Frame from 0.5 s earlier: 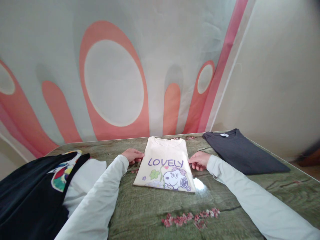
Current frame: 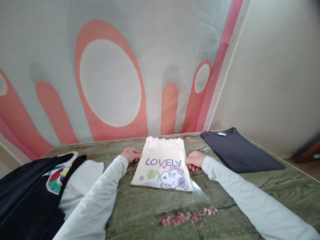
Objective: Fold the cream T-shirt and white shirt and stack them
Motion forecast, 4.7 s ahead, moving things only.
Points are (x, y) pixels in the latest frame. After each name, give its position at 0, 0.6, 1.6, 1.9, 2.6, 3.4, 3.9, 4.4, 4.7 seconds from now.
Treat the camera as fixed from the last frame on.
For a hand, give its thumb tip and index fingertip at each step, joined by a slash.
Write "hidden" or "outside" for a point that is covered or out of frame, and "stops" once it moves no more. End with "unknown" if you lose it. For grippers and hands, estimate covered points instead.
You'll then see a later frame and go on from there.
left hand: (142, 156)/(142, 156) (182, 175)/(180, 162) (188, 183)/(184, 166) (188, 184)/(183, 164) (188, 182)/(184, 174) (174, 173)/(173, 159) (174, 173)/(173, 159) (174, 172)/(172, 158) (187, 189)/(188, 174)
right hand: (187, 164)/(189, 166) (186, 166)/(189, 168) (183, 161)/(186, 165) (183, 166)/(189, 169) (185, 163)/(190, 166) (188, 161)/(191, 163) (180, 172)/(178, 159) (183, 166)/(182, 154) (187, 156)/(185, 148)

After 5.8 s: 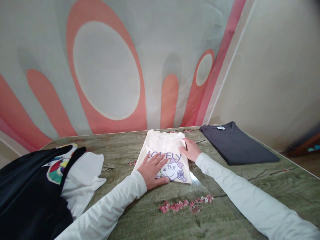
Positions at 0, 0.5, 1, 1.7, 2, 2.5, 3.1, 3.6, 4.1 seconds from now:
cream T-shirt with LOVELY print: (164, 155) (165, 156) (163, 155) (162, 150) stops
right hand: (181, 147)/(182, 138) (179, 137)/(183, 138) (176, 134)/(177, 129) (173, 132)/(175, 127) (185, 145)/(185, 143) (194, 158)/(187, 152) (188, 157)/(184, 151) (190, 161)/(187, 153) (190, 159)/(189, 159)

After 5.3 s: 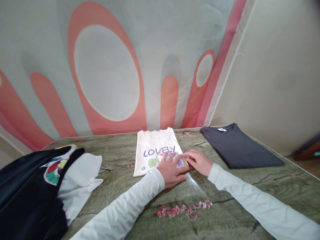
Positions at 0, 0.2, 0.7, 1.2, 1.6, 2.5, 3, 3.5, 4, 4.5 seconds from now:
left hand: (187, 177)/(191, 166) (184, 183)/(186, 168) (129, 173)/(133, 165) (131, 170)/(131, 167) (133, 170)/(134, 170) (136, 177)/(134, 166) (134, 173)/(133, 167) (134, 176)/(133, 167) (149, 170)/(147, 156) (149, 170)/(146, 156)
right hand: (188, 159)/(183, 157) (189, 160)/(182, 160) (165, 159)/(160, 156) (138, 157)/(138, 149) (138, 156)/(138, 150) (138, 156)/(138, 149) (139, 156)/(138, 150) (147, 159)/(145, 152) (146, 160)/(145, 151) (166, 145)/(168, 138)

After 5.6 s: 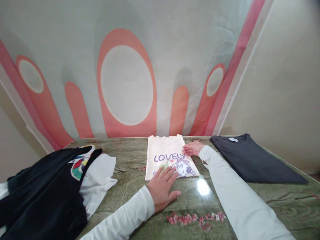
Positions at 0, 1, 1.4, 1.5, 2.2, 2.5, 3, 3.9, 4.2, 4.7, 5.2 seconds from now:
cream T-shirt with LOVELY print: (169, 157) (169, 157) (169, 157) (168, 158) (173, 166) (177, 163) stops
left hand: (181, 194)/(180, 174) (173, 186)/(169, 168) (167, 182)/(159, 166) (167, 183)/(158, 167) (197, 230)/(191, 196) (172, 188)/(169, 171) (158, 172)/(155, 160) (158, 171)/(159, 159) (166, 180)/(166, 166) (202, 204)/(197, 191) (190, 201)/(189, 193)
right hand: (186, 144)/(185, 145) (178, 151)/(177, 144) (188, 167)/(184, 157) (188, 179)/(180, 167) (203, 162)/(194, 158) (208, 159)/(199, 154) (186, 176)/(180, 164) (181, 184)/(176, 168) (200, 160)/(197, 152) (210, 151)/(206, 148) (205, 156)/(205, 156)

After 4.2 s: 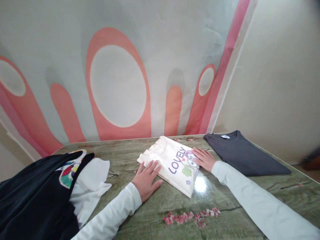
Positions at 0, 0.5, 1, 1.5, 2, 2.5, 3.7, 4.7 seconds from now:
left hand: (162, 182)/(162, 168) (197, 203)/(192, 190) (186, 201)/(184, 193) (141, 191)/(146, 186) (164, 199)/(167, 180) (164, 199)/(167, 180) unknown
right hand: (194, 159)/(192, 151) (204, 150)/(200, 147) (200, 155)/(200, 154) (193, 168)/(197, 172) (190, 171)/(193, 173) (195, 184)/(199, 184) (189, 179)/(185, 164) (181, 147)/(183, 142)

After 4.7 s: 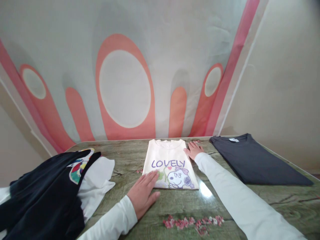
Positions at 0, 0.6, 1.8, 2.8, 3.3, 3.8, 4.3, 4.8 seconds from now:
cream T-shirt with LOVELY print: (169, 163) (168, 164) (250, 146) (249, 155) (246, 156) stops
black and white shirt with colorful print: (55, 189) (55, 189) (55, 189) (55, 189) (55, 189) (55, 189) (55, 189) (30, 206)
left hand: (156, 192)/(158, 175) (153, 143)/(147, 140) (225, 125)/(222, 123) (227, 154)/(227, 150) (260, 206)/(257, 197) (187, 214)/(193, 203) (144, 187)/(146, 175) (103, 182)/(100, 172)
right hand: (185, 149)/(187, 144) (192, 169)/(193, 162) (284, 153)/(280, 150) (288, 162)/(289, 160) (241, 162)/(239, 154) (213, 151)/(213, 143) (181, 168)/(182, 159) (180, 169)/(179, 161)

